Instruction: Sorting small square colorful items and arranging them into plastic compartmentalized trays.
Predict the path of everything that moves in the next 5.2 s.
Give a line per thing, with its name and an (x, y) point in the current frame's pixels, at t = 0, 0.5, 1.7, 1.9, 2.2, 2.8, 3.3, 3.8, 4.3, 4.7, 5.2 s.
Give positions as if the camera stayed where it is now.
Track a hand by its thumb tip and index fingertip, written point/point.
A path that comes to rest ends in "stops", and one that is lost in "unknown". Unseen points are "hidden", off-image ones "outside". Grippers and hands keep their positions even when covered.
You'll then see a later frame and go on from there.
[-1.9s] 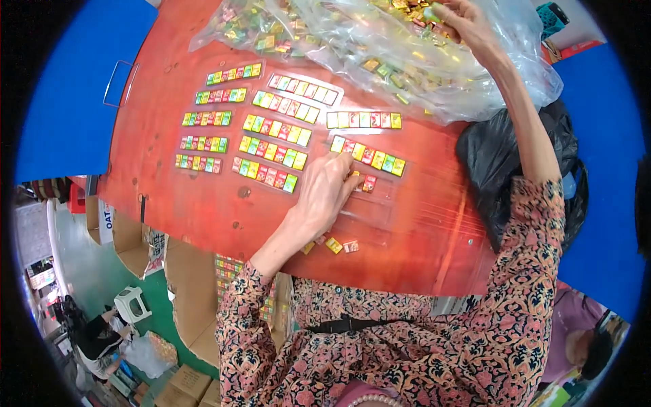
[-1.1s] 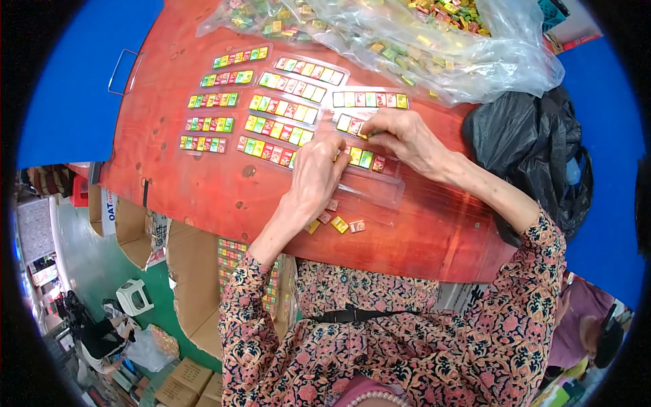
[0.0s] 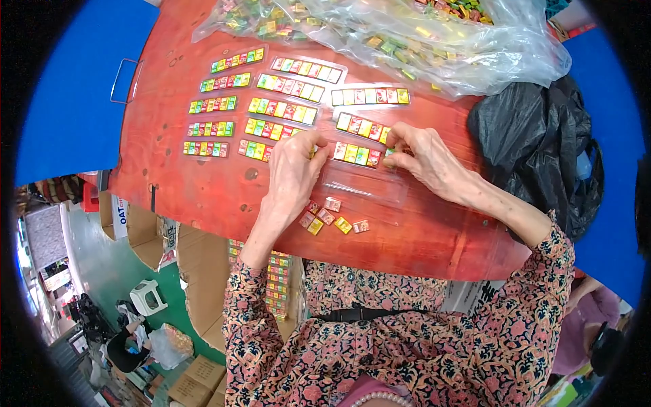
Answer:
green wrapped candy: (390, 153) (385, 160) (379, 166) stops
red wrapped candy: hidden hidden (413, 157) (413, 164) (403, 156) (383, 141) (380, 143) (351, 153) stops
yellow wrapped candy: (351, 154) (351, 154) (351, 154) (351, 154) (351, 154) (346, 149) (347, 149) (341, 144) stops
left hand: (324, 150)/(321, 143) (333, 151)/(330, 145) (336, 146)/(326, 146) (335, 146)/(328, 142) (330, 146)/(324, 141) (343, 154)/(334, 150) (343, 156)/(333, 153) (339, 151)/(331, 148) (338, 151)/(331, 146) (336, 151)/(330, 146) (341, 148)/(331, 147)
right hand: (390, 160)/(396, 146) (385, 165)/(395, 156) (406, 124)/(392, 147) (402, 141)/(392, 150) (397, 159)/(393, 165) (385, 140)/(383, 143) (386, 146)/(378, 142) (378, 168)/(361, 148) (353, 141)/(348, 132) (345, 149)/(340, 136) (397, 166)/(399, 157)

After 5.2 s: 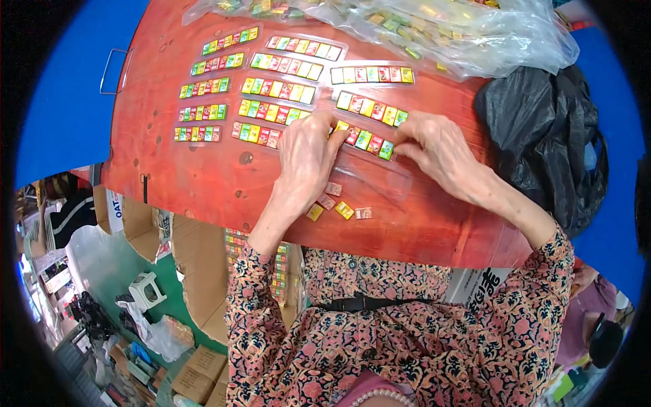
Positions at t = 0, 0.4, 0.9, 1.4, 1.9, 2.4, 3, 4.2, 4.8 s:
handful of yellow candies: hidden hidden hidden hidden hidden (296, 131) (298, 158) hidden hidden
left hand: (343, 129)/(332, 128) (342, 133)/(332, 129) (327, 130)/(323, 128) (325, 130)/(320, 127) (325, 129)/(316, 129) (316, 123)/(313, 120) (275, 119)/(315, 122) (320, 130)/(317, 123) (325, 130)/(318, 127)
right hand: (402, 149)/(404, 139) (393, 154)/(397, 146) (401, 155)/(403, 149) (394, 145)/(399, 139) (404, 148)/(406, 140) (403, 143)/(402, 136) (332, 149)/(316, 132) (405, 163)/(401, 157) (403, 158)/(401, 153)

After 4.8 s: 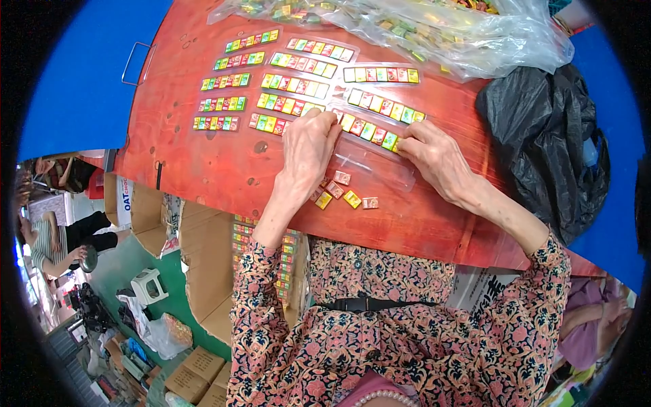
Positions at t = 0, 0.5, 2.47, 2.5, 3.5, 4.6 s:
handful of yellow candies: hidden hidden (274, 195) (274, 199) hidden (291, 187)
empty clear plastic tray: (375, 165) (375, 165) (375, 165) (375, 165) (375, 165) (322, 156)
left hand: (337, 127)/(330, 124) (337, 127)/(328, 126) (260, 168)/(282, 161) (264, 174)/(283, 167) (326, 180)/(321, 169) (306, 177)/(304, 172)
right hand: (410, 155)/(408, 150) (410, 154)/(412, 151) (386, 190)/(392, 179) (385, 192)/(391, 182) (383, 202)/(384, 195) (351, 165)/(358, 157)

